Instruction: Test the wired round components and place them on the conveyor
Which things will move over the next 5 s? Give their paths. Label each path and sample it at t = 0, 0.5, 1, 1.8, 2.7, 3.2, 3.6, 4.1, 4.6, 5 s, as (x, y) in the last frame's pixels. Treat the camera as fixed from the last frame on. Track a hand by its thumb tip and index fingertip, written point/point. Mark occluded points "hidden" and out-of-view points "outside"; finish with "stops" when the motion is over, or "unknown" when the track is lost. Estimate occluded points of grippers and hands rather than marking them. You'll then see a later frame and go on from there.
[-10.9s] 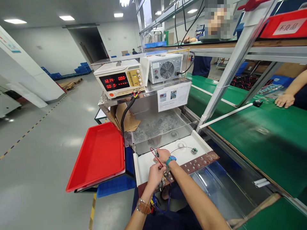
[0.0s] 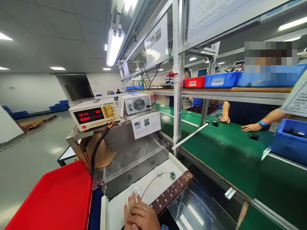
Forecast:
round wired circuit component: (172, 175) (172, 175) (172, 175) hidden (127, 192) (130, 190) (131, 191) (129, 193) (130, 193) (132, 192)
right hand: (131, 224)/(127, 222) (129, 215)/(127, 213) (133, 228)/(128, 221) (165, 172)/(166, 166) (131, 193)/(132, 191) (130, 193)/(133, 191) (130, 194)/(133, 191) (131, 198)/(135, 194) (148, 193)/(149, 194) (148, 195)/(150, 199)

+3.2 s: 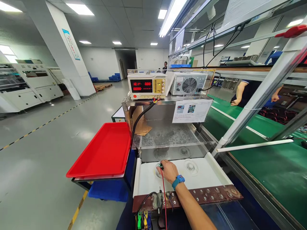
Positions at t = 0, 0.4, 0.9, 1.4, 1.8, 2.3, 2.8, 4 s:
right hand: (159, 167)/(161, 166) (159, 168)/(162, 167) (159, 171)/(162, 170) (178, 178)/(178, 179) (178, 180)/(178, 183) (177, 180)/(178, 185) (177, 180)/(176, 185) (176, 180)/(175, 179)

